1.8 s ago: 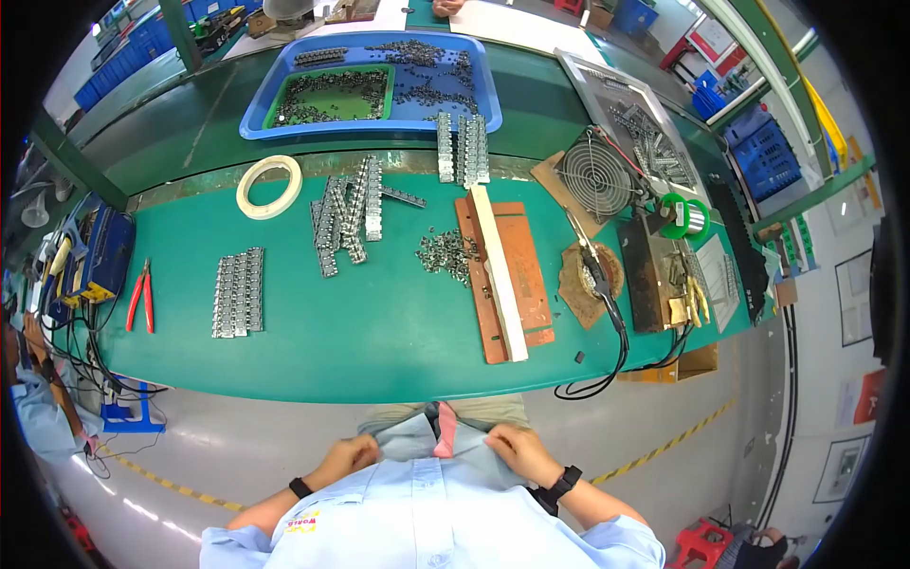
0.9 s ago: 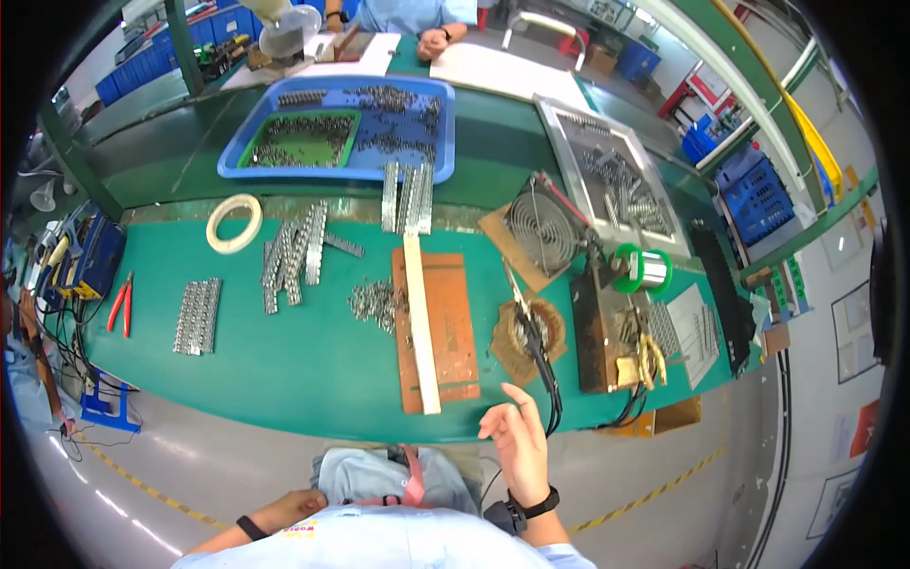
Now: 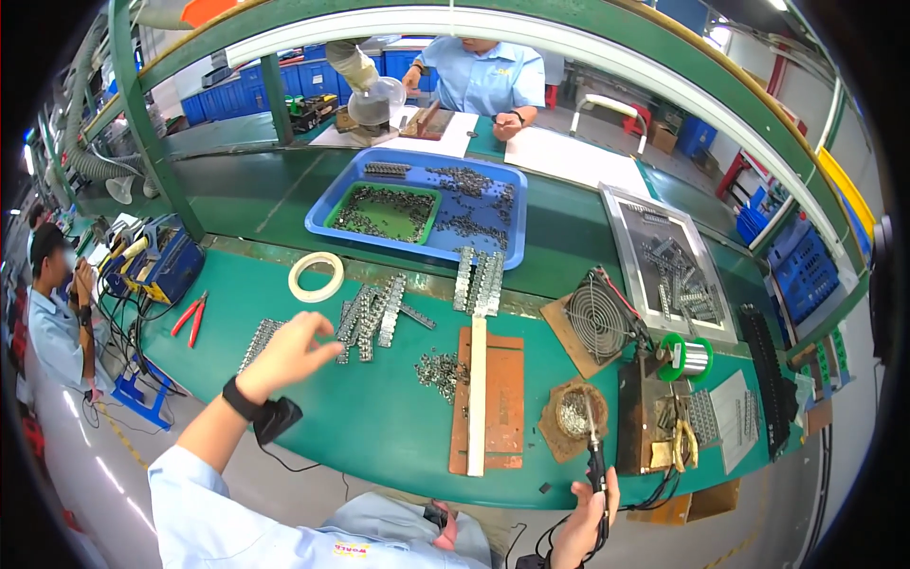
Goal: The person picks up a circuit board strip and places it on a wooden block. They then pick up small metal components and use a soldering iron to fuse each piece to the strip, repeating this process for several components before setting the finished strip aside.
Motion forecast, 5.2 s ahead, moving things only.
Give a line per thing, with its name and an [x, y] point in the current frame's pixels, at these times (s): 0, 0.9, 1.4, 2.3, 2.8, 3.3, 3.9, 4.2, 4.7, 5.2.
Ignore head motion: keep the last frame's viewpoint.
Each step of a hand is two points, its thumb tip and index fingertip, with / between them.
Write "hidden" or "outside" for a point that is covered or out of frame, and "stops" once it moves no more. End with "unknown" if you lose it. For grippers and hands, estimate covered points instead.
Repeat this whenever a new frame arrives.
black-handled soldering iron: [596, 458] [581, 468] [536, 423] [502, 459] [524, 451] [505, 430] [521, 436] [519, 435] stops
circuit board strip: [344, 329] [342, 303] [462, 421] [426, 408] [454, 434] [457, 422] [450, 430] stops
wooden block jig with brown base: [483, 398] [483, 398] [483, 398] [473, 424] stops
left hand: [338, 351]/[327, 335] [330, 311]/[322, 309] [460, 406]/[461, 406] [426, 392]/[431, 387] [457, 415]/[466, 411] [459, 405]/[464, 390] [451, 413]/[451, 394] [451, 414]/[449, 394] stops
right hand: [597, 492]/[612, 470] [565, 499]/[589, 479] [512, 452]/[540, 428] [459, 484]/[476, 467] [471, 487]/[504, 467] [470, 472]/[490, 454] [496, 473]/[524, 445] [495, 472]/[522, 444] [493, 474]/[520, 445] [489, 473]/[514, 448]

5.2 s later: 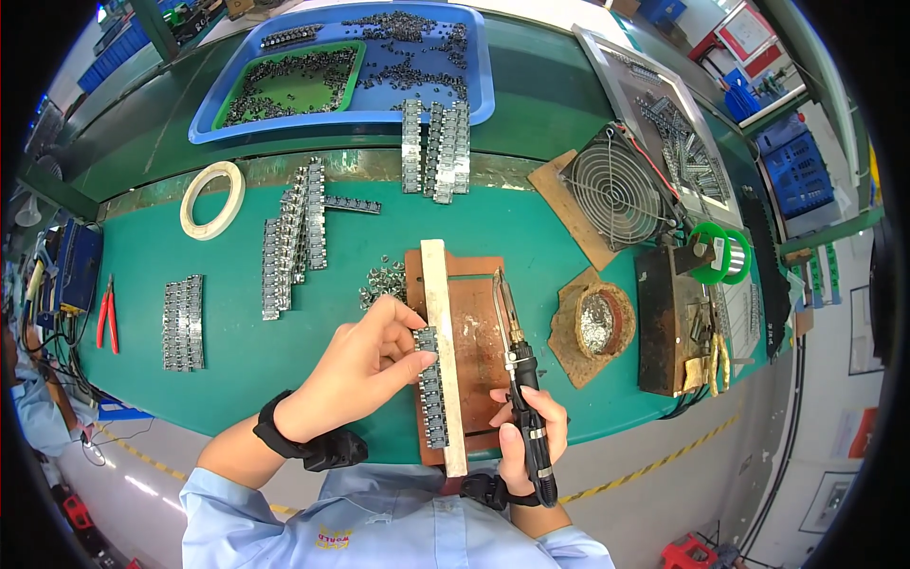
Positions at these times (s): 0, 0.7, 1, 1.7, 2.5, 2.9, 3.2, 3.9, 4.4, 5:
black-handled soldering iron: [523, 373] [513, 366] [517, 354] [520, 361] [546, 374] [547, 375] [549, 376] [541, 381] stops
left hand: [427, 359]/[414, 332] [441, 359]/[421, 323] [441, 350]/[414, 324] [399, 293]/[379, 279] [382, 342]/[388, 318] [409, 342]/[415, 323] [389, 333]/[392, 320] [399, 346]/[406, 337] [406, 347]/[405, 341] [410, 348]/[407, 342]
right hand: [498, 430]/[524, 389] [452, 419]/[487, 395] [448, 410]/[487, 381] [461, 418]/[501, 395] [537, 437]/[564, 371] [540, 438]/[563, 375] [538, 435]/[565, 376] [522, 423]/[552, 384] [522, 430]/[551, 389] [520, 433]/[550, 390]

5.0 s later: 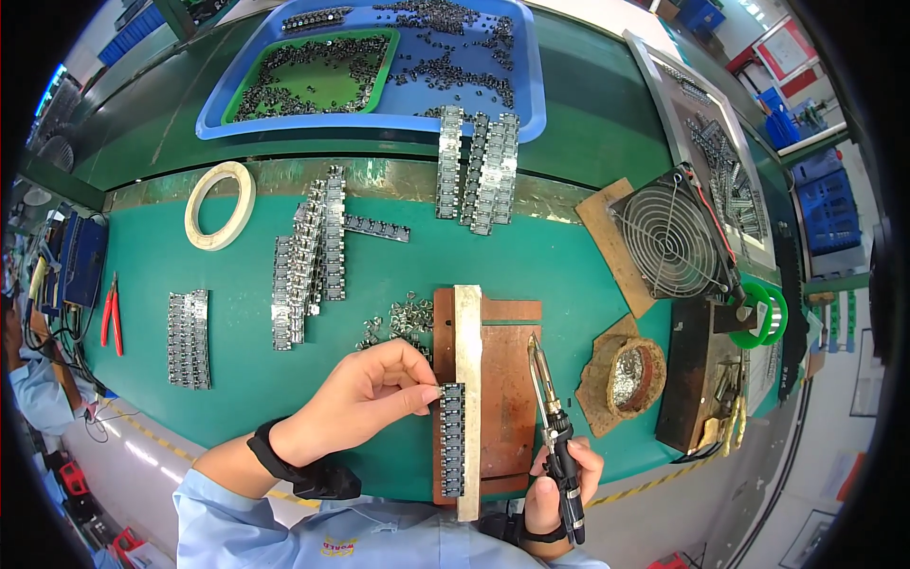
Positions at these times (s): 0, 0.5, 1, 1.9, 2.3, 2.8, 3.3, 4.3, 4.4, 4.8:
black-handled soldering iron: [557, 434] [561, 466] [529, 476] [519, 475] [517, 474] [525, 476] [513, 477] [560, 441] [559, 441] [552, 443]
right hand: [535, 485]/[570, 441] [554, 518]/[587, 471] [510, 516]/[542, 480] [503, 512]/[531, 478] [503, 511]/[528, 479] [512, 522]/[545, 482] [504, 520]/[529, 483] [533, 488]/[576, 451] [533, 486]/[574, 451] [529, 485]/[567, 448]

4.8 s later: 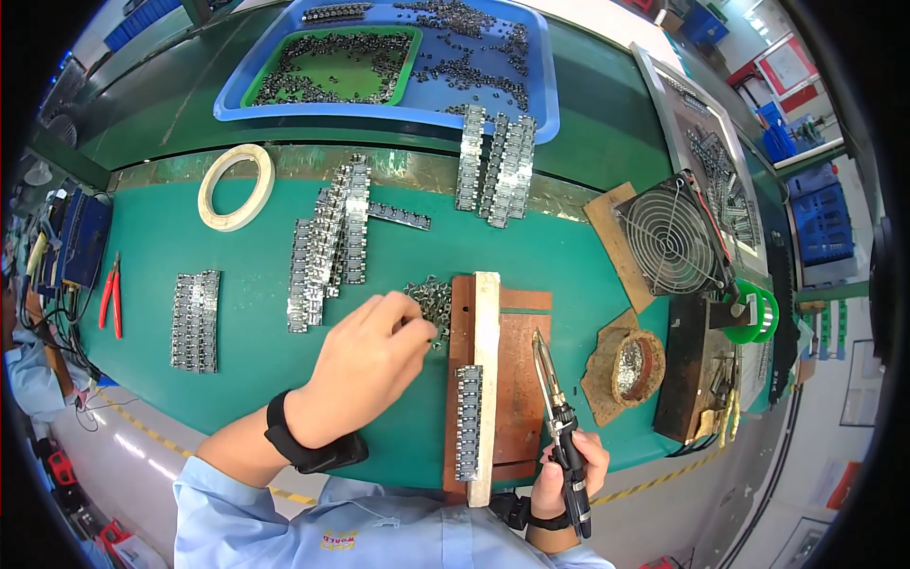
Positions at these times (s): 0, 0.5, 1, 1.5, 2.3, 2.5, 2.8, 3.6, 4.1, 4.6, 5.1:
black-handled soldering iron: [562, 430] [563, 428] [564, 428] [559, 424] [560, 426] [560, 426] [559, 432] [555, 457] [527, 466] [523, 468] [524, 473]
small metal component: hidden [419, 370] [435, 368] [441, 367] [456, 385] stops
left hand: [420, 350]/[427, 336] [403, 374]/[409, 362] [422, 379]/[431, 364] [428, 377]/[434, 371] [446, 390]/[444, 383] [449, 392]/[445, 386] stops

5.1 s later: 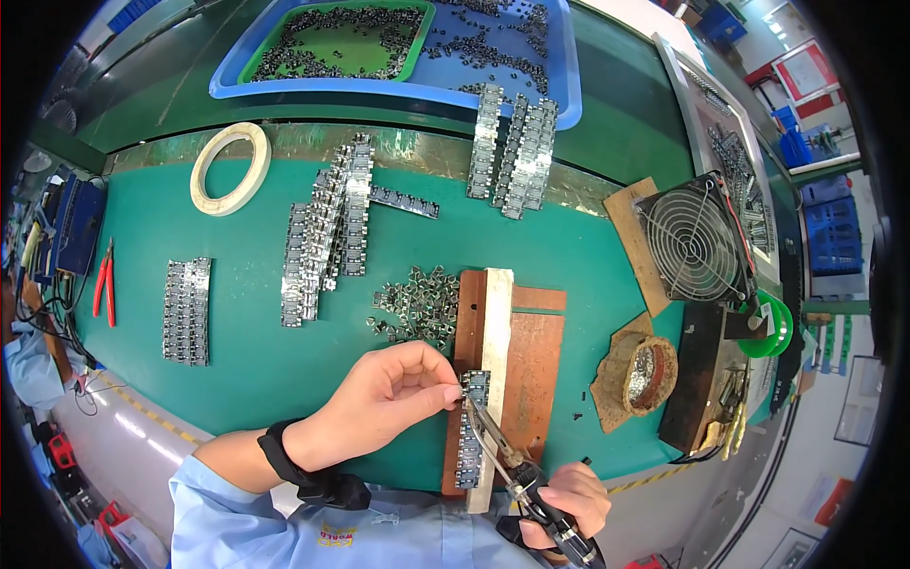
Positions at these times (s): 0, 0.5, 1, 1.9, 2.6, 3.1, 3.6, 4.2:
black-handled soldering iron: [526, 482] [552, 466] [574, 450] [560, 450] [556, 450] [556, 450] [557, 449] [557, 458]
small metal component: hidden hidden hidden [441, 371] [447, 390] [455, 402] stops

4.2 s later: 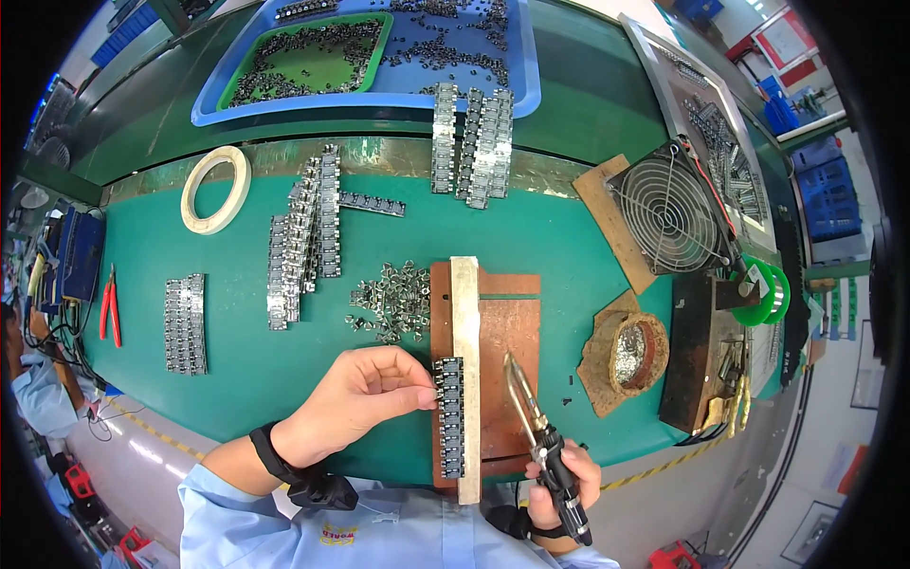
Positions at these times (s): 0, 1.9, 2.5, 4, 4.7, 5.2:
black-handled soldering iron: [547, 445] [512, 477] [558, 448] [551, 436] stops
small metal component: hidden hidden hidden [411, 370] [421, 410] [428, 403]
left hand: [429, 396]/[426, 391] [429, 393]/[431, 390] [430, 395]/[432, 391] [398, 380]/[400, 365] [408, 415]/[407, 409] [416, 407]/[415, 394]
right hand: [522, 487]/[562, 452] [504, 517]/[531, 481] [532, 494]/[566, 459] [528, 480]/[567, 441] stops

